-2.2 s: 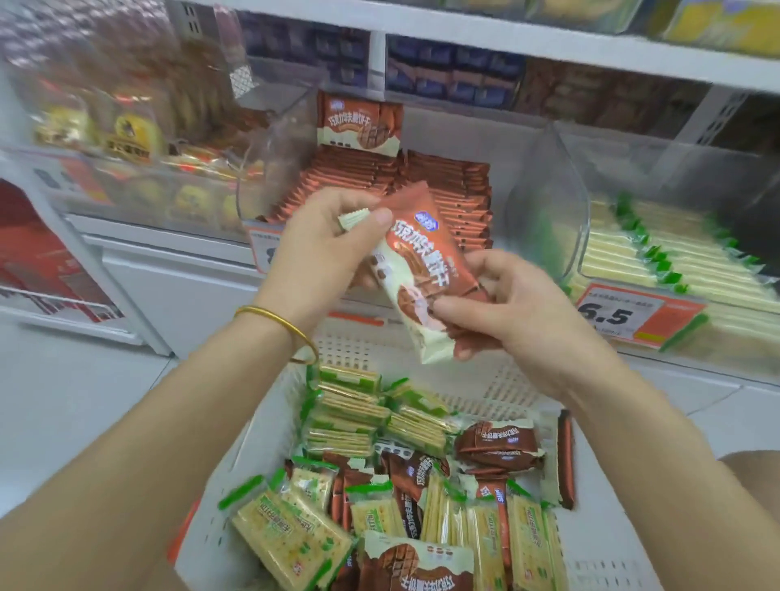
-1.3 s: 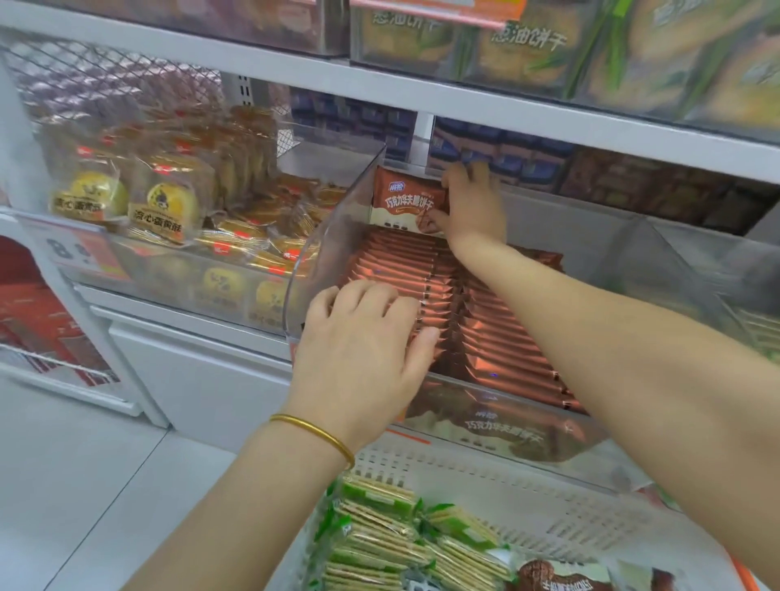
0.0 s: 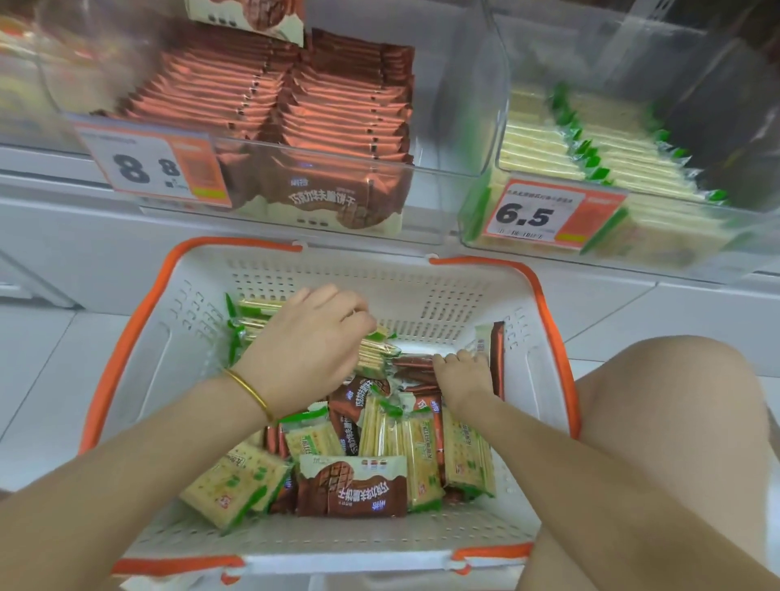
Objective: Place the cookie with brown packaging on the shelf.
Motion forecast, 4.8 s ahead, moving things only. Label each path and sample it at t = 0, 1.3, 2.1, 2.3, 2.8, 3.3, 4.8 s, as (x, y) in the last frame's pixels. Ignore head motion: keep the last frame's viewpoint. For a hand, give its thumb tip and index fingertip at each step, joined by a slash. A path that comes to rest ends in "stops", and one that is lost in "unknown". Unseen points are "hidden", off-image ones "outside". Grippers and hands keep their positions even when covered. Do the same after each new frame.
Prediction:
brown chocolate waffle cookie packet: (417, 364) (307, 47) outside stops
brown chocolate waffle cookie packet: hidden (410, 363) (410, 363) (410, 363) (410, 363) (422, 377) (356, 301)
left hand: (354, 340)/(363, 334) (179, 30)/(190, 50) (214, 89)/(215, 116) (211, 84)/(213, 110) (352, 276)/(355, 262) (350, 357)/(358, 344) (359, 296)/(376, 282)
right hand: (456, 394)/(443, 356) (317, 44)/(321, 52) outside outside (405, 257)/(398, 249) (462, 379)/(441, 370) (394, 273)/(393, 282)

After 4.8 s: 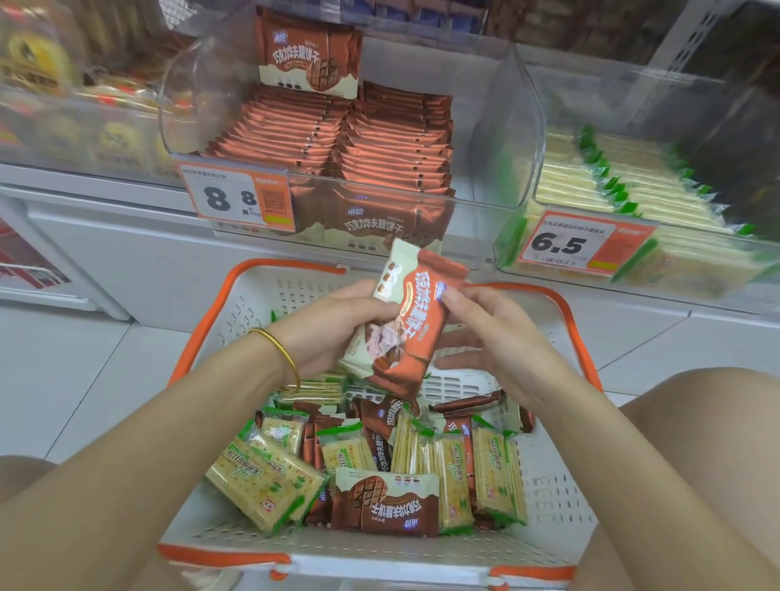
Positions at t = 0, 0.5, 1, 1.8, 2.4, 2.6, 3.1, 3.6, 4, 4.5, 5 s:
brown chocolate waffle cookie packet: (402, 317) (390, 85) (301, 55) (300, 54) (309, 73) (309, 73) (309, 73) (309, 73) (309, 73) (309, 73) hidden
brown chocolate waffle cookie packet: (522, 414) (522, 414) (522, 414) (522, 414) (522, 414) (520, 359) (501, 365) (417, 351) (406, 330) (380, 144) (305, 66)
left hand: (405, 312)/(420, 301) (312, 111)/(323, 117) (304, 152)/(299, 167) (302, 149)/(303, 155) (418, 369)/(418, 365) (407, 379)/(410, 374) (396, 381)/(404, 369) (418, 346)/(423, 328) (397, 315)/(399, 302) (283, 115)/(288, 108) (285, 142)/(289, 160)
right hand: (438, 292)/(434, 302) (407, 94)/(413, 102) (312, 52)/(316, 34) (337, 26)/(338, 6) (516, 377)/(501, 370) (511, 394)/(502, 358) (509, 381)/(496, 373) (448, 329)/(438, 334) (445, 332)/(435, 323) (399, 111)/(395, 110) (311, 49)/(307, 26)

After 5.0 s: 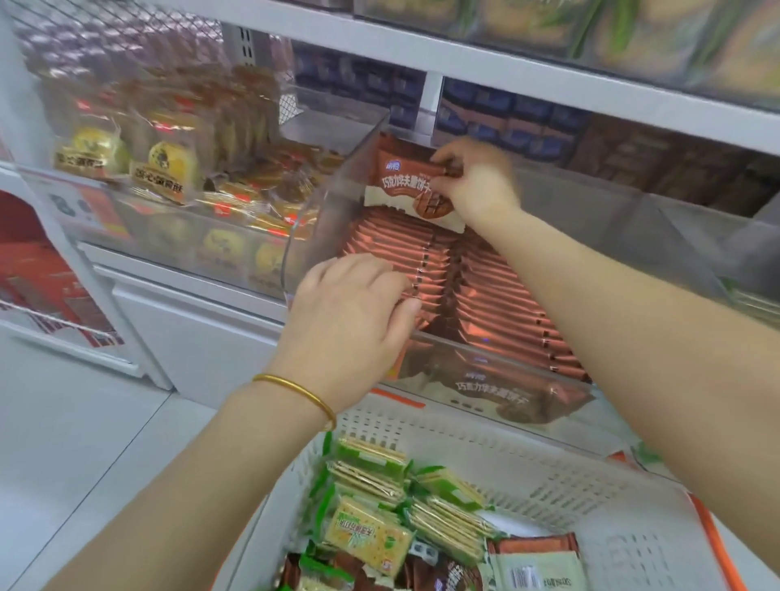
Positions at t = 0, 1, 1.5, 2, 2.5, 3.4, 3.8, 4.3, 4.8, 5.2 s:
brown chocolate waffle cookie packet: (536, 564) (536, 564) (536, 564) (522, 579) (496, 562) (524, 492) (521, 275) (408, 195) stops
left hand: (414, 296)/(401, 299) (486, 384)/(490, 361) (488, 574)/(486, 558) (493, 563)/(496, 543) (476, 493)/(461, 509) (477, 489)/(503, 454) (434, 313)/(440, 290) (427, 323)/(409, 313) (429, 324)/(412, 314) (476, 444)/(483, 424)
right hand: (431, 178)/(430, 156) (575, 322)/(569, 299) (565, 567)/(533, 517) (554, 570)/(540, 544) (545, 570)/(544, 562) (545, 575)/(511, 517) (546, 294)/(534, 280) (424, 183)/(418, 160) (438, 188)/(445, 156) (569, 433)/(563, 435)

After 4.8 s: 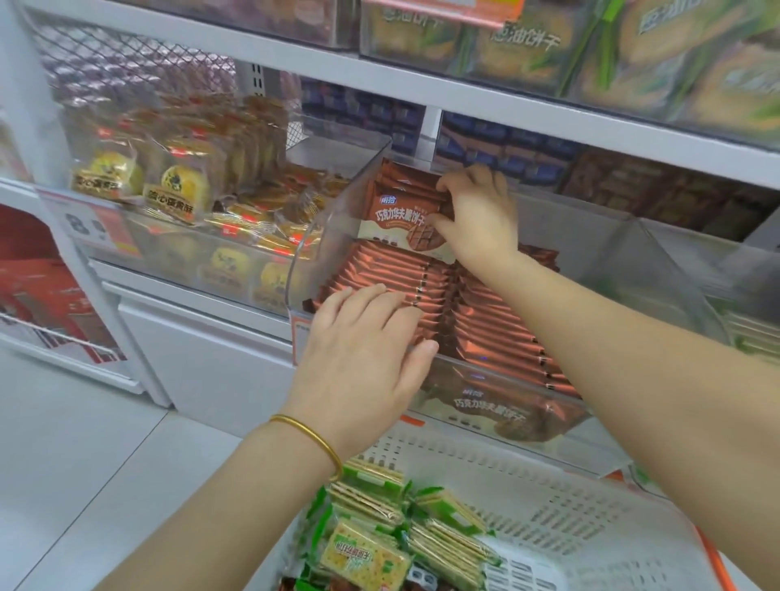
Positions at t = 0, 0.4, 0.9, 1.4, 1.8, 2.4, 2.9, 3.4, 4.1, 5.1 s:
brown chocolate waffle cookie packet: outside outside outside outside (463, 558) (478, 490) (440, 232) (401, 226) (395, 218) (395, 218)
left hand: (427, 342)/(411, 332) (473, 461)/(480, 441) (468, 574)/(451, 564) (460, 557)/(460, 534) outside/(478, 523) (518, 515)/(514, 470) (413, 338)/(400, 328) (413, 331)/(403, 327) (484, 521)/(499, 507) outside/(488, 574)
right hand: (437, 212)/(444, 182) (563, 449)/(557, 451) outside outside (491, 569)/outside (525, 543)/(514, 518) (449, 234)/(456, 214) (420, 224)/(434, 188) (528, 568)/(511, 557) outside

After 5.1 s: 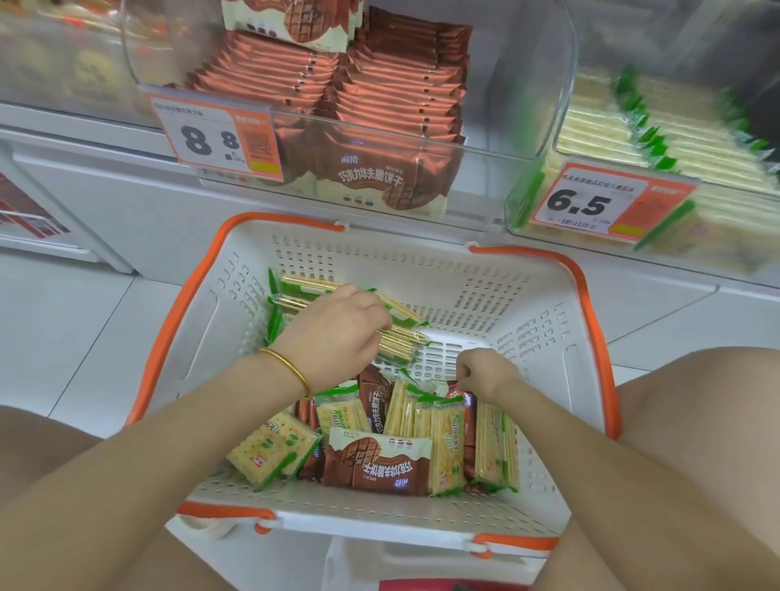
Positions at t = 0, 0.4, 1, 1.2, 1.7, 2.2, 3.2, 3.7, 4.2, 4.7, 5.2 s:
brown chocolate waffle cookie packet: (461, 396) (426, 348) (328, 55) outside (275, 5) (282, 15) (282, 15) (282, 15) (282, 15) hidden hidden
brown chocolate waffle cookie packet: hidden (454, 389) (454, 389) (454, 389) hidden hidden (462, 397) (430, 361) (361, 190) (272, 3) (263, 13)
left hand: (381, 328)/(391, 320) (406, 326)/(405, 282) (258, 36)/(250, 10) (237, 80)/(209, 21) (246, 85)/(251, 111) (254, 85)/(254, 85) (380, 364)/(390, 354) (417, 347)/(414, 297) (321, 139)/(320, 127) (251, 107)/(248, 106) (252, 105)/(251, 97)
right hand: (465, 381)/(465, 382) (426, 311)/(428, 313) (341, 83)/(357, 70) outside (297, 8)/outside outside (477, 373)/(468, 380) (441, 317)/(432, 323) (370, 240)/(376, 207) (295, 15)/outside (290, 13)/outside

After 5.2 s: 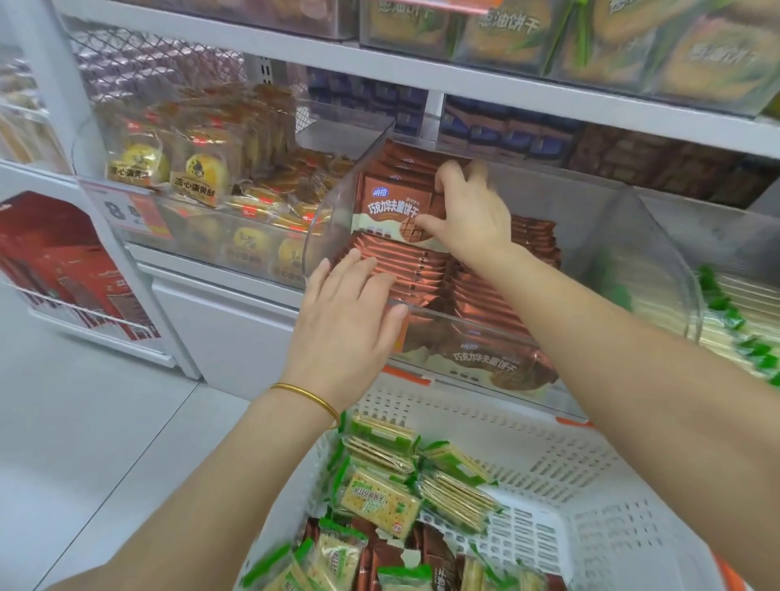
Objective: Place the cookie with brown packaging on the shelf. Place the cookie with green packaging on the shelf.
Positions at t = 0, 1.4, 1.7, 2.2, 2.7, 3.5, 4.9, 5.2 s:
brown chocolate waffle cookie packet: hidden (485, 516) (511, 389) (426, 214) (398, 219) (402, 220) (424, 223) (424, 223)
green-edged cracker packet: (405, 580) (405, 580) (405, 580) (405, 580) (405, 580) (405, 580) (520, 524) (642, 482)
left hand: (399, 303)/(386, 283) (463, 483)/(454, 475) (464, 388)/(464, 394) (396, 308)/(384, 294) (408, 296)/(393, 288) (413, 318)/(411, 304) (563, 511)/(551, 491) (731, 504)/(740, 482)
right hand: (418, 215)/(444, 181) (532, 444)/(508, 462) (497, 415)/(492, 386) (429, 216)/(437, 202) (399, 234)/(402, 185) (437, 209)/(442, 161) (588, 540)/(595, 511) (769, 520)/(771, 483)

